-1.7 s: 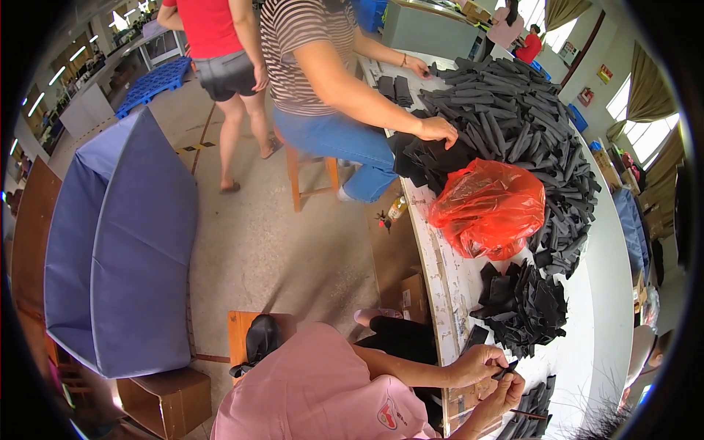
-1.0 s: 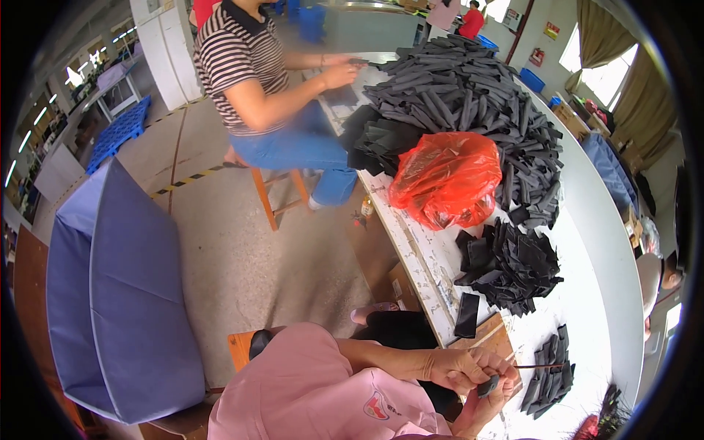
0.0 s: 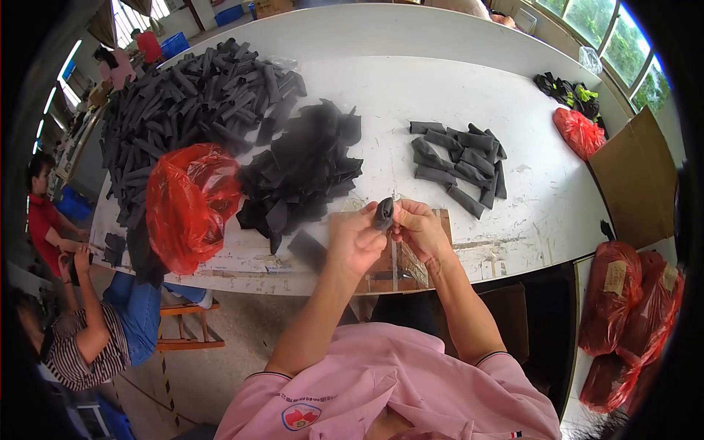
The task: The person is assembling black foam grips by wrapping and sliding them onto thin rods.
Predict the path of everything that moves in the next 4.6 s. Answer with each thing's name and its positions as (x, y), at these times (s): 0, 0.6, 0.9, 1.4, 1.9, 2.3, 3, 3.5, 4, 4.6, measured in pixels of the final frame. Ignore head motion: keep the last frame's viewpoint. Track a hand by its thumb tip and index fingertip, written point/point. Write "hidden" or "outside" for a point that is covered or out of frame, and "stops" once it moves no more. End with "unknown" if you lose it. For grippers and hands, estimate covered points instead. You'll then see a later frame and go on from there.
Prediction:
dark gray fabric sleeve: (384, 213) (381, 223) (363, 216) (391, 231) (371, 226) (380, 210) (357, 108) stops
dark gray fabric sleeve: (308, 250) (308, 250) (308, 250) (308, 250) (308, 250) (308, 250) (345, 269) (352, 288) (342, 262) (339, 254)
left hand: (372, 211)/(373, 206) (377, 217)/(373, 197) (364, 222)/(364, 209) (408, 233)/(403, 227) (354, 205)/(363, 201) (339, 222)/(337, 216) (336, 273)/(325, 258) (339, 273)/(344, 274) (344, 268)/(340, 264) (334, 262)/(329, 252)
right hand: (393, 202)/(393, 217) (396, 213)/(392, 227) (379, 236)/(397, 224) (388, 241)/(394, 242) (383, 236)/(401, 235) (400, 218)/(408, 227) (342, 274)/(353, 251) (357, 288)/(359, 284) (345, 273)/(348, 265) (345, 262)/(347, 263)

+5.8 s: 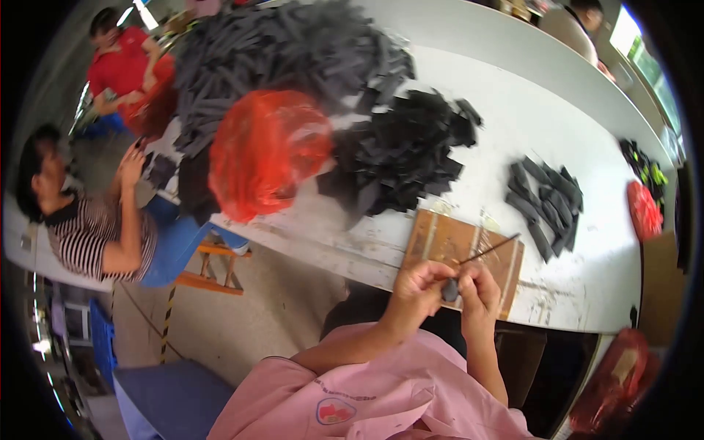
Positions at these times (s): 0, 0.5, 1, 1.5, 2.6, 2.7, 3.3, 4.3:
dark gray fabric sleeve: (450, 289) (494, 234) (482, 234) (483, 243) (495, 244) (488, 237) (576, 162) hidden
dark gray fabric sleeve: hidden hidden hidden hidden hidden hidden (335, 185) (434, 270)
left hand: (449, 286)/(454, 276) (485, 219)/(503, 211) (463, 228)/(475, 221) (474, 238)/(472, 222) (494, 229)/(499, 222) (487, 217)/(495, 214) (351, 203)/(345, 200) (418, 280)/(418, 274)
right hand: (465, 278)/(464, 286) (510, 224)/(501, 239) (489, 230)/(481, 246) (486, 233)/(476, 241) (475, 255)/(483, 255) (478, 254)/(485, 254) (549, 213)/(529, 229) (443, 266)/(432, 268)

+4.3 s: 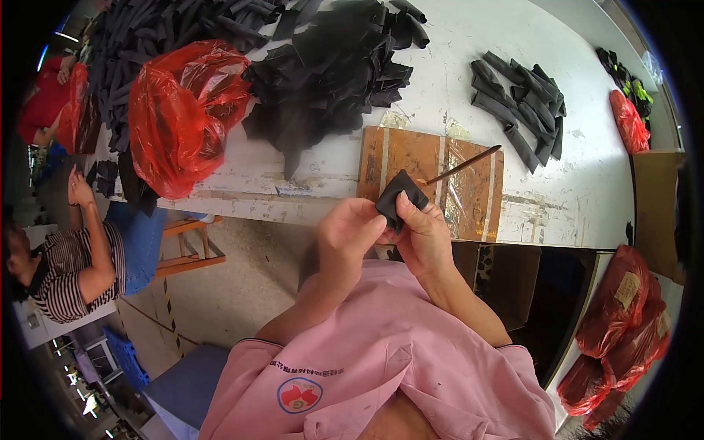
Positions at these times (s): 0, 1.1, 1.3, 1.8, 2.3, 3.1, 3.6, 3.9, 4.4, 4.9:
dark gray fabric sleeve: (400, 198) (380, 202) (383, 190) (407, 221) (458, 140) (440, 156) (442, 160) (463, 162) (456, 163) (432, 159)
left hand: (379, 218)/(377, 210) (378, 221)/(374, 203) (361, 204)/(361, 189) (412, 235)/(416, 206) (455, 123)/(494, 106) (442, 150)/(437, 119) (445, 160)/(450, 145) (498, 191)/(491, 176) (484, 168)/(470, 169) (437, 136)/(446, 129)
right hand: (406, 196)/(393, 201) (389, 211)/(389, 207) (391, 206)/(389, 216) (420, 215)/(424, 212) (509, 134)/(498, 156) (459, 150)/(451, 164) (449, 180)/(457, 173) (449, 180)/(454, 181) (440, 182)/(449, 177) (436, 178)/(457, 181)

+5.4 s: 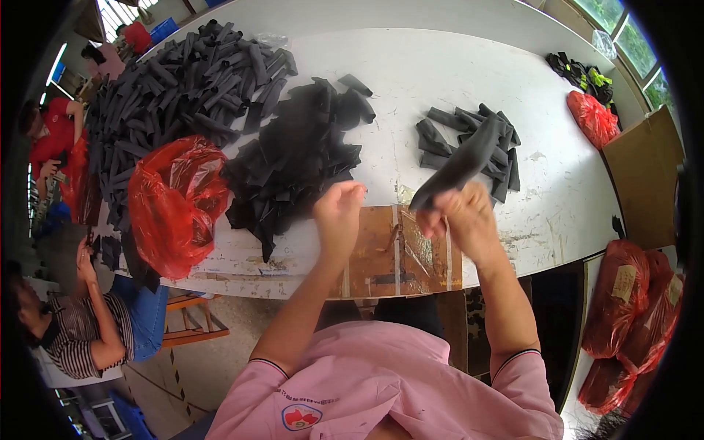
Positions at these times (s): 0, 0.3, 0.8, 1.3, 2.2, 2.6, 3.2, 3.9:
dark gray fabric sleeve: (458, 165) (472, 110) stops
dark gray fabric sleeve: hidden (334, 153) (336, 241) (352, 259) (352, 268) (352, 270) (336, 258) (341, 250)
left hand: (360, 195)/(359, 190) (354, 163)/(346, 160) (311, 252)/(314, 251) (323, 272)/(316, 262) (331, 279)/(337, 273) (335, 279)/(339, 272) (330, 279)/(327, 277) (327, 275)/(327, 270)
right hand: (436, 192)/(433, 225) (435, 224)/(423, 241) (352, 247)/(338, 256) (347, 265)/(352, 261) (361, 276)/(356, 266) (357, 280)/(354, 268) (346, 279)/(345, 271) (343, 276)/(347, 281)

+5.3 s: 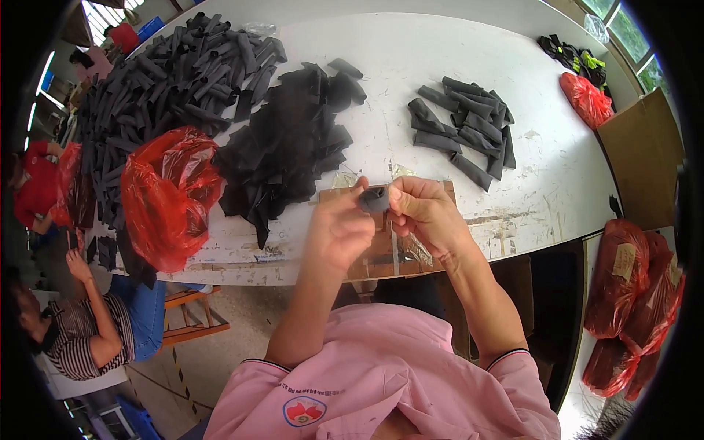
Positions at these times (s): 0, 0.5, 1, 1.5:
dark gray fabric sleeve: (374, 199) (403, 201) (361, 194) (390, 202)
left hand: (355, 190)/(361, 178) (382, 201)/(378, 164) (346, 194)/(362, 170) (383, 204)/(389, 196)
right hand: (391, 187)/(394, 206) (395, 180)/(392, 195) (382, 181)/(386, 201) (404, 201)/(400, 198)

